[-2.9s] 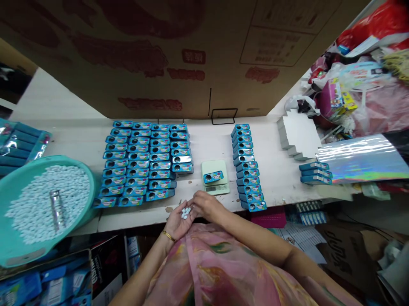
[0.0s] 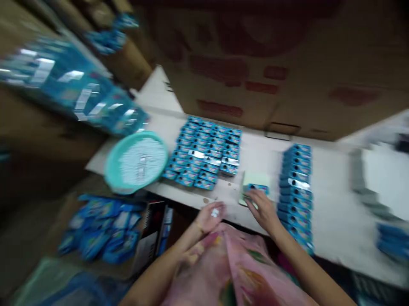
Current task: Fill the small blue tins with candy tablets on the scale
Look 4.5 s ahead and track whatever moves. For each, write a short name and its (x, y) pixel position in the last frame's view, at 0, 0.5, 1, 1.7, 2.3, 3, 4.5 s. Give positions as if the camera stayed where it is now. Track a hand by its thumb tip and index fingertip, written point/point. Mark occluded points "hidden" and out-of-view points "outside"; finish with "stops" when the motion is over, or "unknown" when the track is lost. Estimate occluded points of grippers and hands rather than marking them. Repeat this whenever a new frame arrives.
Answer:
right hand: (246, 202)/(241, 194) (219, 215)/(210, 214) (212, 215)/(209, 212) (257, 188)/(252, 185) (227, 219)/(224, 217) (231, 220)/(227, 215) (259, 194)/(258, 181)

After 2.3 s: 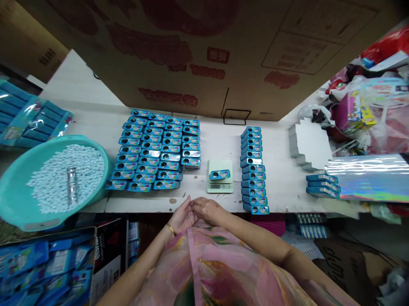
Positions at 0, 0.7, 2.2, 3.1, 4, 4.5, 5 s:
left hand: (192, 197)/(202, 197) (197, 198)/(204, 200) (180, 208)/(181, 203) (215, 177)/(221, 174) (98, 174)/(89, 173) unknown
right hand: (196, 213)/(193, 212) (200, 212)/(195, 210) (225, 180)/(221, 168) (234, 194)/(231, 187) (215, 212)/(211, 209) (213, 221)/(209, 215) (191, 209)/(188, 203)

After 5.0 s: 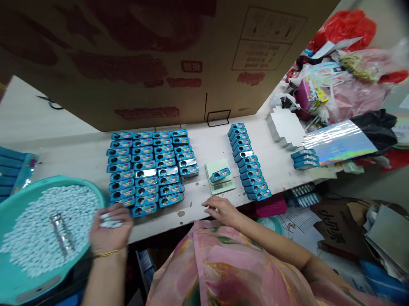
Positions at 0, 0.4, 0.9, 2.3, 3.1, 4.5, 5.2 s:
handful of white candy tablets: (110, 221) (195, 208) (209, 193) (209, 197) (204, 207) (202, 217) (204, 216)
left hand: (108, 206)/(116, 210) (195, 197)/(201, 190) (206, 185)/(210, 181) (206, 188)/(211, 184) (202, 199)/(205, 195) (201, 209)/(204, 205) (205, 204)/(210, 199)
right hand: (206, 211)/(201, 207) (202, 208)/(196, 204) (218, 182)/(215, 183) (220, 177)/(215, 175) (234, 171)/(229, 170) (227, 173)/(224, 172) (211, 215)/(206, 212)

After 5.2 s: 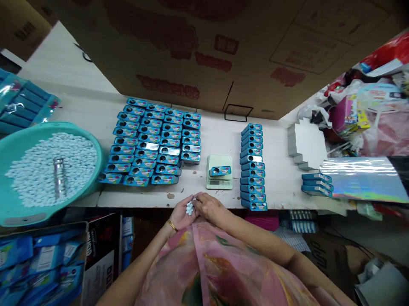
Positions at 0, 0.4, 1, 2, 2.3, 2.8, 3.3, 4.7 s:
small blue tin: (220, 171) (220, 171) (220, 171) (220, 171) (220, 171) (220, 171) (192, 166) (188, 166)
small blue tin: (258, 207) (258, 207) (258, 207) (258, 207) (258, 207) (258, 207) (258, 207) (225, 171)
handful of white candy tablets: (190, 207) (195, 204) (192, 200) (193, 206) (194, 210) (195, 208) (179, 210) (186, 206)
left hand: (195, 195)/(201, 193) (199, 195)/(201, 195) (196, 192)/(201, 189) (196, 197)/(202, 194) (198, 199)/(201, 200) (198, 200)/(203, 198) (182, 200)/(187, 197) (189, 197)/(193, 194)

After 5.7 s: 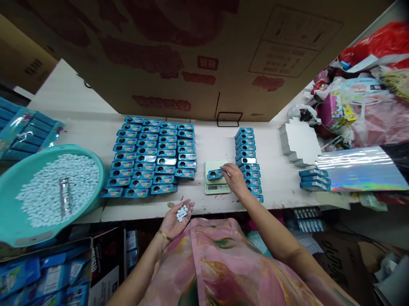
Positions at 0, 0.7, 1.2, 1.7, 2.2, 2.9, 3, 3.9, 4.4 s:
small blue tin: (216, 174) (217, 173) (207, 176) (199, 188) (215, 175) stops
handful of white candy tablets: (182, 212) (183, 209) (187, 200) (190, 190) (187, 195) (183, 206) (182, 206) (192, 210) (196, 209)
left hand: (184, 204)/(188, 200) (185, 202)/(190, 195) (187, 192)/(192, 190) (191, 181)/(195, 180) (188, 188)/(192, 185) (184, 199)/(187, 195) (183, 200)/(186, 195) (193, 201)/(196, 199) (199, 202)/(203, 198)
right hand: (224, 171)/(219, 167) (224, 175)/(221, 166) (214, 180)/(211, 172) (208, 191)/(200, 183) (219, 179)/(218, 172) (236, 174)/(234, 168) (235, 174)/(234, 168) (197, 205)/(192, 201) (202, 205)/(199, 203)

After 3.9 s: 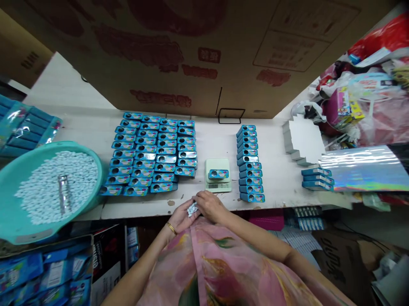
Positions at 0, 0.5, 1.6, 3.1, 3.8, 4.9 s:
small blue tin: (219, 174) (219, 174) (184, 183) (185, 179) stops
handful of white candy tablets: (192, 209) (196, 208) (181, 208) (190, 212) (194, 212) (193, 212)
left hand: (193, 200)/(196, 198) (199, 201)/(204, 197) (184, 200)/(187, 197) (194, 200)/(198, 200) (198, 201)/(201, 201) (196, 199)/(202, 198)
right hand: (197, 205)/(192, 200) (202, 204)/(199, 202) (190, 188)/(187, 179) (196, 214)/(190, 208) (202, 210)/(199, 206) (199, 211)/(195, 208)

